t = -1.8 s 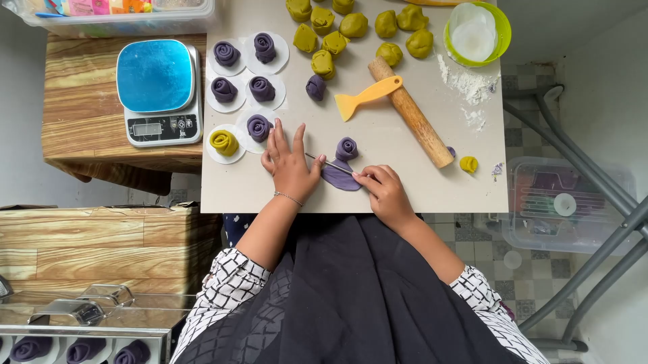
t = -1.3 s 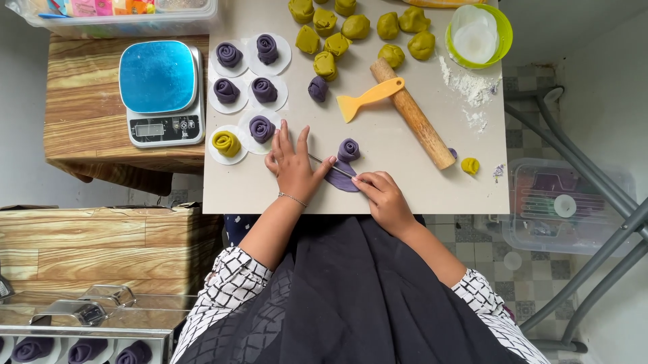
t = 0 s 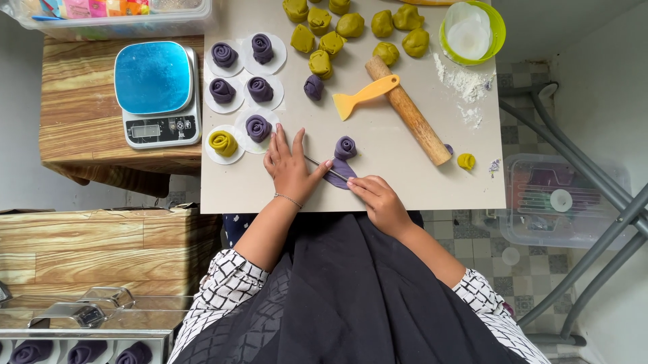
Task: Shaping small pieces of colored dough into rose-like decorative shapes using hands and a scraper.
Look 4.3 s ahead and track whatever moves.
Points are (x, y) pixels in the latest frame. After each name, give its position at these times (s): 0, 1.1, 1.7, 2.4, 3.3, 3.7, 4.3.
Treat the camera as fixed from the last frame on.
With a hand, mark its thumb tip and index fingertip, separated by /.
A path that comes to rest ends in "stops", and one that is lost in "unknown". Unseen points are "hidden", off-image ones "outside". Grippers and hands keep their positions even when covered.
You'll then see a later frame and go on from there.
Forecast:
thin metal rod: (332, 171) (329, 175) (330, 178) (328, 182) (400, 147) hidden hidden
yellow plastic scraper: (364, 94) (364, 94) (364, 94) (364, 94) (364, 94) (365, 94) (385, 125)
left hand: (331, 164)/(303, 131) (326, 171)/(302, 133) (331, 172)/(300, 135) (328, 178)/(301, 138) (355, 210)/(361, 186) (354, 208)/(363, 186) (349, 207)/(353, 187)
right hand: (363, 190)/(348, 187) (359, 199)/(344, 195) (359, 202)/(345, 198) (359, 209)/(348, 206) (422, 180)/(416, 173) (385, 105)/(380, 85) (398, 143)/(403, 122)

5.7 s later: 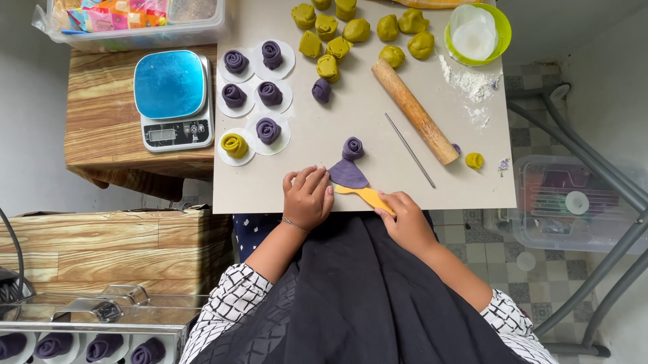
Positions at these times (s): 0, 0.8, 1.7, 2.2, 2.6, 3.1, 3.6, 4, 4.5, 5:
yellow plastic scraper: (366, 195) (352, 194) (380, 197) (414, 179) (404, 157) stops
left hand: (330, 187)/(329, 173) (325, 186)/(323, 173) (339, 196)/(337, 158) (341, 180)/(345, 170) (339, 176)/(341, 172) (342, 165)/(345, 162) (341, 162)/(346, 161) (334, 167)/(339, 170) (335, 164)/(342, 164) (343, 170)/(344, 164)
right hand: (378, 210)/(380, 195) (356, 204)/(360, 191) (399, 204)/(398, 194) (432, 189)/(433, 177) (402, 170)/(418, 153) (366, 168)/(358, 167) (366, 165)/(361, 168) (375, 171)/(370, 175) (368, 170)/(363, 169) (363, 177)/(362, 176)

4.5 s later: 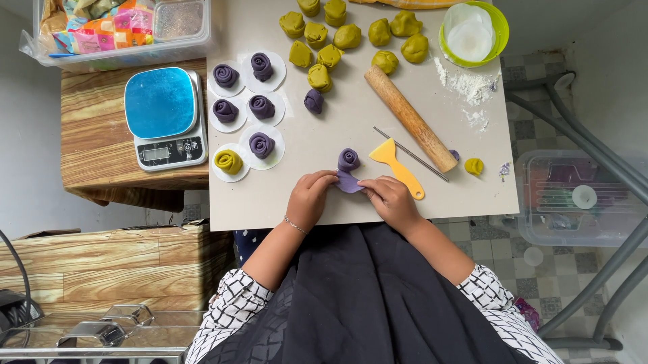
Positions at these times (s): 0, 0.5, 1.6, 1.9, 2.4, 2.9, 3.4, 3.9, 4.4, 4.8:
thin metal rod: (411, 154) (411, 154) (407, 148) (395, 164) (350, 174) (349, 177) (350, 178) stops
left hand: (329, 179)/(337, 179) (337, 185)/(338, 179) (330, 190)/(326, 176) (330, 190)/(321, 172) (345, 197)/(338, 170) (344, 198)/(337, 174) (354, 203)/(339, 172) (345, 204)/(337, 176) (352, 204)/(338, 177) (352, 209)/(340, 178)
right hand: (363, 185)/(358, 184) (359, 192)/(357, 191) (421, 159)/(424, 162) (397, 165)/(399, 167) (371, 179)/(360, 174) (367, 182)/(355, 180) (368, 183)/(357, 182) (370, 184)/(360, 186) (367, 189)/(360, 190) (375, 186)/(361, 183)

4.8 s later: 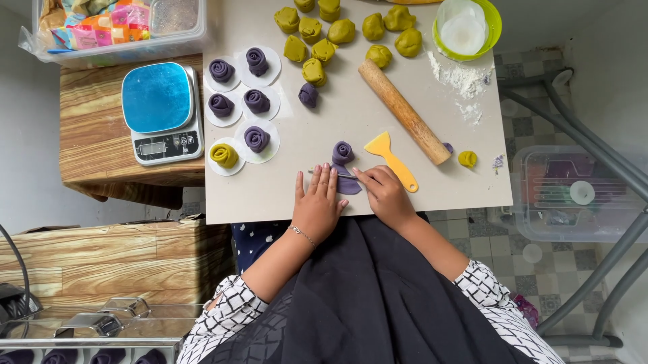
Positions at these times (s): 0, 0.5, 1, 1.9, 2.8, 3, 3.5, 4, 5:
thin metal rod: (345, 176) (344, 180) (344, 182) (345, 181) (344, 181) (344, 183) (343, 188) (344, 189) (342, 195)
left hand: (347, 202)/(335, 172) (342, 202)/(334, 175) (339, 203)/(333, 179) (350, 204)/(339, 175) (350, 209)/(337, 174) (346, 209)/(335, 177) (340, 209)/(334, 183) (346, 210)/(334, 181) (338, 213)/(331, 189)
right hand: (368, 179)/(355, 175) (366, 184)/(356, 186) (365, 190)/(354, 189) (368, 186)/(354, 183) (369, 186)/(354, 180) (368, 189)/(352, 182) (369, 199)/(352, 193) (368, 200)/(352, 194) (367, 210)/(352, 206)

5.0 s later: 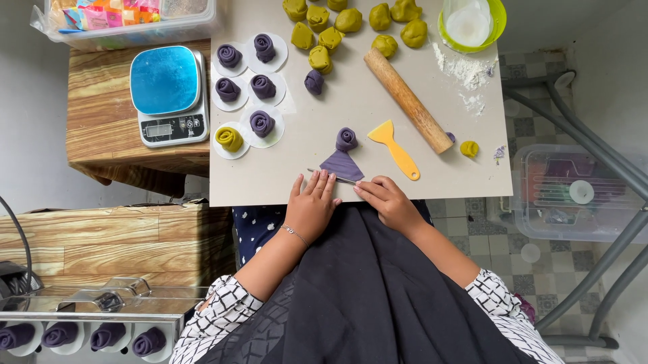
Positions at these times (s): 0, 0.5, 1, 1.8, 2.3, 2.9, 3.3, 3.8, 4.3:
thin metal rod: (345, 180) (407, 131) stops
yellow plastic scraper: (394, 149) (394, 149) (393, 147) (393, 186) (363, 185) (357, 188) (407, 156) stops
flat purple dough petal: (342, 167) (342, 167) (342, 167) (342, 167) (341, 168) (343, 168) (343, 168) (346, 160) (351, 150)
left hand: (340, 200)/(334, 176) (355, 198)/(353, 168) (359, 204)/(352, 170) (335, 186)/(324, 167) (311, 183)/(320, 162) (323, 173)/(330, 160) (326, 164)/(333, 160) (334, 158)/(339, 155) (340, 142)/(336, 145)
right hand: (369, 194)/(354, 189) (418, 152)/(413, 144) (394, 159)/(401, 152) (400, 194)/(395, 184) (365, 188)/(372, 174) (366, 191)/(374, 177) (398, 173)/(416, 156) (362, 165)/(354, 159) (358, 154)/(357, 146)

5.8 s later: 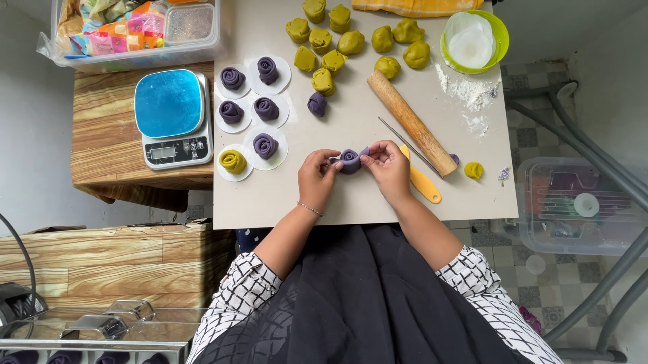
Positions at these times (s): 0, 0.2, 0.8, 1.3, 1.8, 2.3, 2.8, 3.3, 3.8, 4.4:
left hand: (340, 164)/(338, 156) (340, 162)/(335, 153) (338, 164)/(338, 160) (346, 176)/(336, 155) (349, 170)/(339, 154) (351, 167)/(341, 153) (338, 163)/(344, 154) stops
right hand: (362, 156)/(370, 149) (362, 155)/(368, 151) (361, 155)/(365, 151) (352, 163)/(355, 150) (348, 168)/(355, 150) (350, 170)/(354, 148) (343, 175)/(355, 141) (340, 181)/(354, 141) (352, 171)/(360, 142) (357, 168)/(362, 146)

